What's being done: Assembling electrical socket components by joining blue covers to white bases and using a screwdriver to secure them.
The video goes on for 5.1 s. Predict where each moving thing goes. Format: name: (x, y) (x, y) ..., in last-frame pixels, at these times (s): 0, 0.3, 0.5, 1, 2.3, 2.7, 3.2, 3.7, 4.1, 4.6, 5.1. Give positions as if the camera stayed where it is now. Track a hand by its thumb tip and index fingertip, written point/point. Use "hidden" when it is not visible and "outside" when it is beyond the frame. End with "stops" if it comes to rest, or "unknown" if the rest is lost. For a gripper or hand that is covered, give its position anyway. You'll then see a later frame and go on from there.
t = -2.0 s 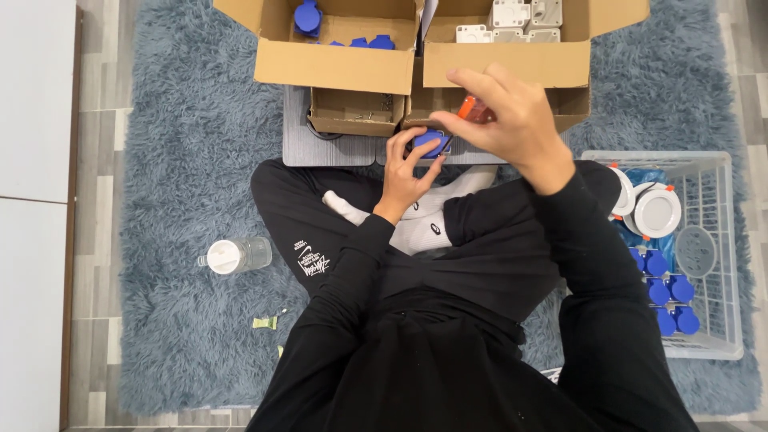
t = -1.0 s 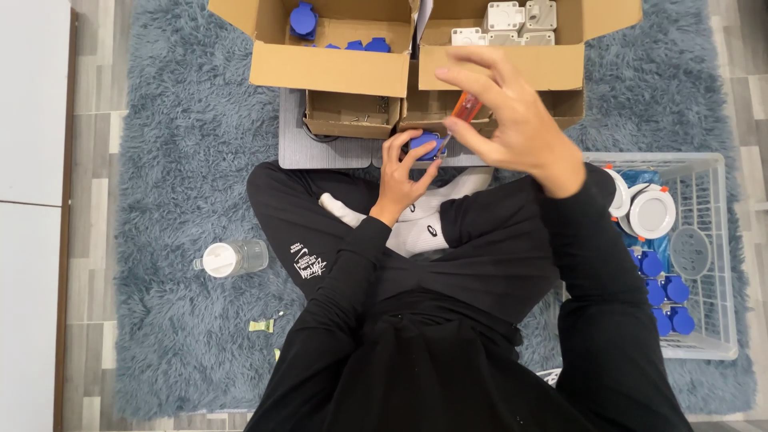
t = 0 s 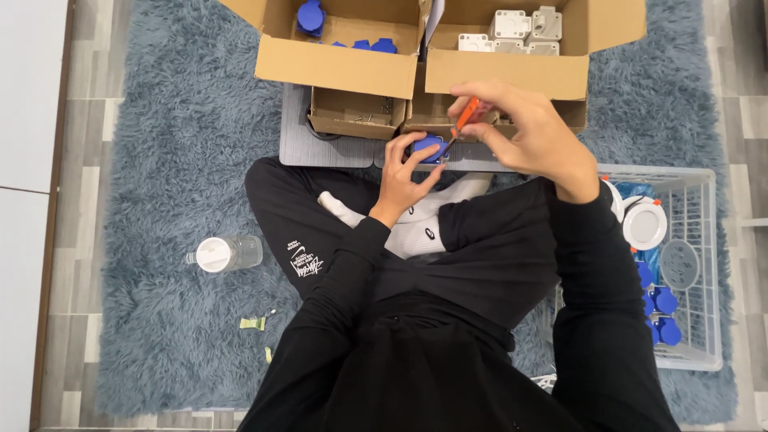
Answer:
orange-handled screwdriver: (463, 120) (468, 121) (472, 123) (471, 131) (468, 104) (481, 119) (497, 137) (498, 153) (500, 159) (498, 161) (491, 166)
small metal screw: hidden hidden hidden hidden (376, 109) (382, 118) (390, 144) (391, 167) (393, 174) (387, 174) (384, 168)
left hand: (440, 166)/(438, 147) (441, 166)/(438, 148) (441, 166)/(438, 148) (444, 163)/(441, 145) (378, 118)/(360, 91) (382, 121)/(386, 109) (385, 148)/(390, 139) (384, 171)/(389, 163) (386, 177)/(387, 168) (376, 172)/(379, 168) (371, 168)/(376, 166)
right hand: (469, 130)/(455, 90) (458, 119)/(473, 74) (466, 133)/(480, 75) (458, 134)/(470, 91) (487, 102)/(529, 71) (508, 118)/(552, 91) (546, 135)/(581, 109) (548, 149)/(578, 124) (552, 155)/(582, 128) (550, 157)/(582, 131) (537, 167)/(571, 147)

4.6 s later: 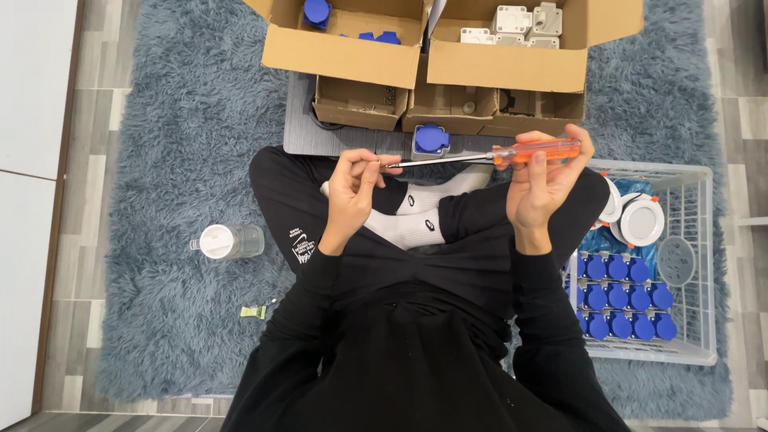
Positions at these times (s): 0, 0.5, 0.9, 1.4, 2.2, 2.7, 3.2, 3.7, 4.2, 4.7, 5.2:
orange-handled screwdriver: (496, 155) (488, 159) (484, 165) (482, 166) (420, 125) (404, 104) (418, 95) (417, 91) (421, 104) (419, 111) (419, 112)
small metal screw: (385, 166) (382, 160) (380, 162) (378, 160) (401, 150) (418, 142) (421, 145) stops
left hand: (374, 163)/(377, 160) (370, 160)/(374, 158) (366, 159)/(370, 159) (366, 158)/(371, 156) (427, 144)/(426, 100) (409, 102)/(394, 84) (442, 100)/(424, 68) (435, 96)/(437, 67) (422, 90)/(437, 63) (413, 92)/(433, 86) (421, 99)/(428, 99)
right hand: (546, 151)/(578, 126) (534, 160)/(567, 140) (523, 171)/(558, 154) (517, 174)/(551, 162) (445, 150)/(481, 92) (424, 164)/(432, 140) (428, 156)/(437, 138) (429, 158)/(437, 140) (430, 162)/(438, 145) stops

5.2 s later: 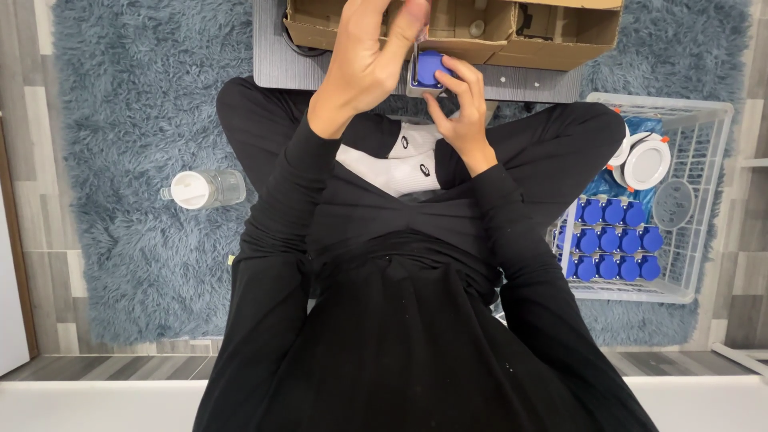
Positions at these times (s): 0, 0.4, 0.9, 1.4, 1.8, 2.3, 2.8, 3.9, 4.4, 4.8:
orange-handled screwdriver: (419, 26) (415, 17) (423, 9) (427, 4) (429, 3) (431, 3) (428, 10) (430, 4) stops
left hand: (422, 6)/(431, 7) (432, 15)/(427, 5) (456, 25)/outside (457, 21)/outside (455, 14)/outside (440, 4)/outside outside (456, 22)/outside (443, 15)/outside (450, 22)/outside

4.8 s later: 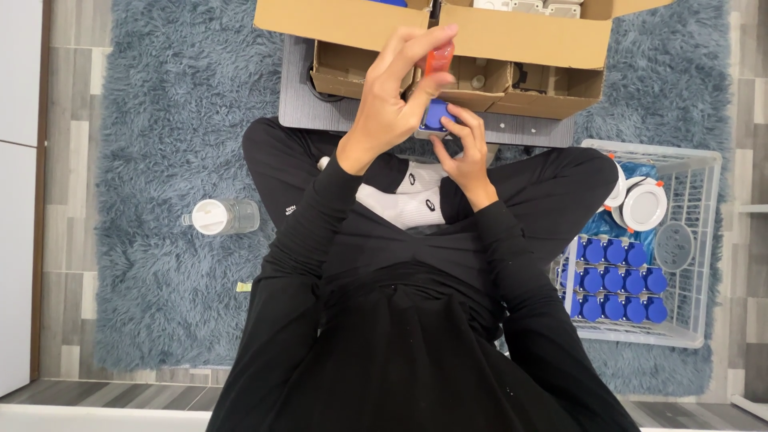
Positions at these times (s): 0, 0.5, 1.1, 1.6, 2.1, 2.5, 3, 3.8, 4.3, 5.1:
orange-handled screwdriver: (437, 66) (440, 76) (439, 72) (442, 80) (324, 46) (335, 59) (308, 61) (284, 66) (279, 91) (307, 100)
socket with blue cover and white base: (437, 116) (438, 116) (437, 117) (438, 117) (445, 117) (448, 116) (446, 118) (437, 133) stops
small metal screw: hidden hidden hidden hidden hidden hidden (381, 69) (374, 63) (390, 81) (414, 98)
left hand: (453, 79)/(452, 33) (443, 72)/(460, 33) (456, 85)/(458, 38) (447, 100)/(465, 42) (336, 49)/outside (347, 64)/(316, 18) (315, 65)/(245, 37) (275, 63)/(180, 49) (256, 89)/(164, 86) (291, 98)/(198, 86)
right hand: (433, 137)/(442, 120) (433, 136)/(443, 119) (433, 136)/(444, 118) (434, 137)/(444, 119) (432, 136)/(442, 119) (432, 136)/(442, 119) (427, 130)/(438, 115) (375, 68)/(372, 59) (403, 78)/(398, 67) (422, 100)/(419, 91)

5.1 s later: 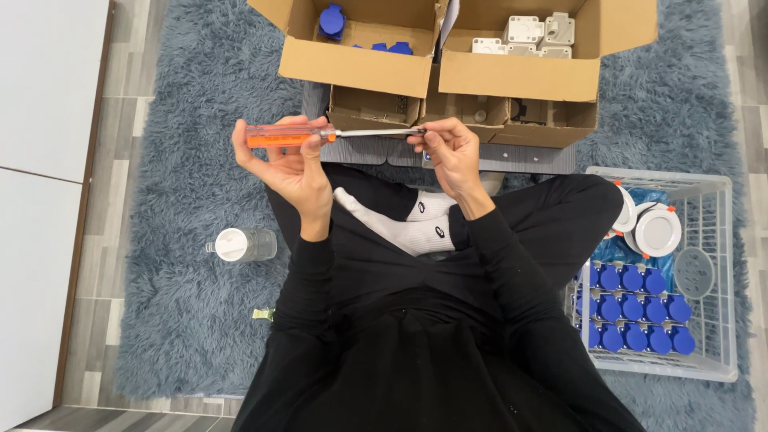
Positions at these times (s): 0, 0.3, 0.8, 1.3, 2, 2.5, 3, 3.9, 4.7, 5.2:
orange-handled screwdriver: (326, 133) (330, 132) (334, 118) (364, 93) (395, 91) (421, 76) (420, 74) (431, 76) stops
socket with blue cover and white base: (428, 156) (428, 156) (433, 144) (435, 135) (435, 135) (439, 139) stops
left hand: (312, 131)/(234, 123) (319, 129)/(234, 117) (335, 119)/(263, 95) (374, 96)/(319, 56) (400, 87)/(379, 68) (443, 73)/(425, 37) (431, 67)/(433, 31) (430, 67)/(443, 32) (436, 69)/(448, 34) (459, 85)/(451, 40)
right hand: (429, 132)/(426, 125) (431, 141)/(431, 114) (422, 164)/(424, 160) (425, 154)/(430, 156) (429, 158)/(434, 164) stops

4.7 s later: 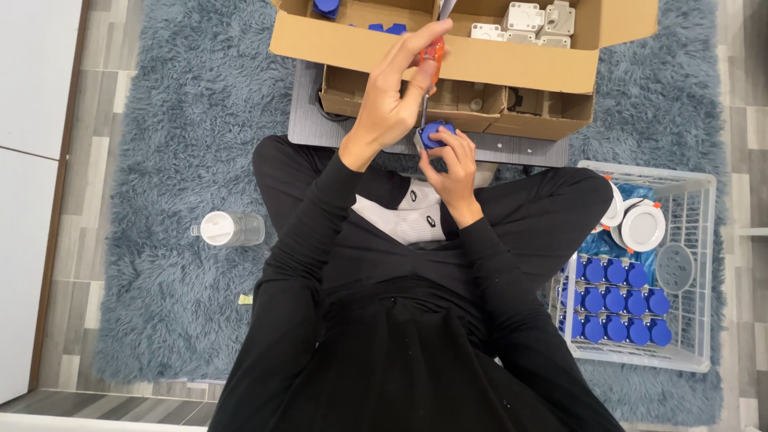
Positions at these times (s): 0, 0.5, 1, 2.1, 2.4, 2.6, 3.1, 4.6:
left hand: (434, 64)/(448, 29) (457, 82)/(451, 35) (451, 74)/(452, 32) (456, 82)/(452, 36) (444, 73)/(453, 34) stops

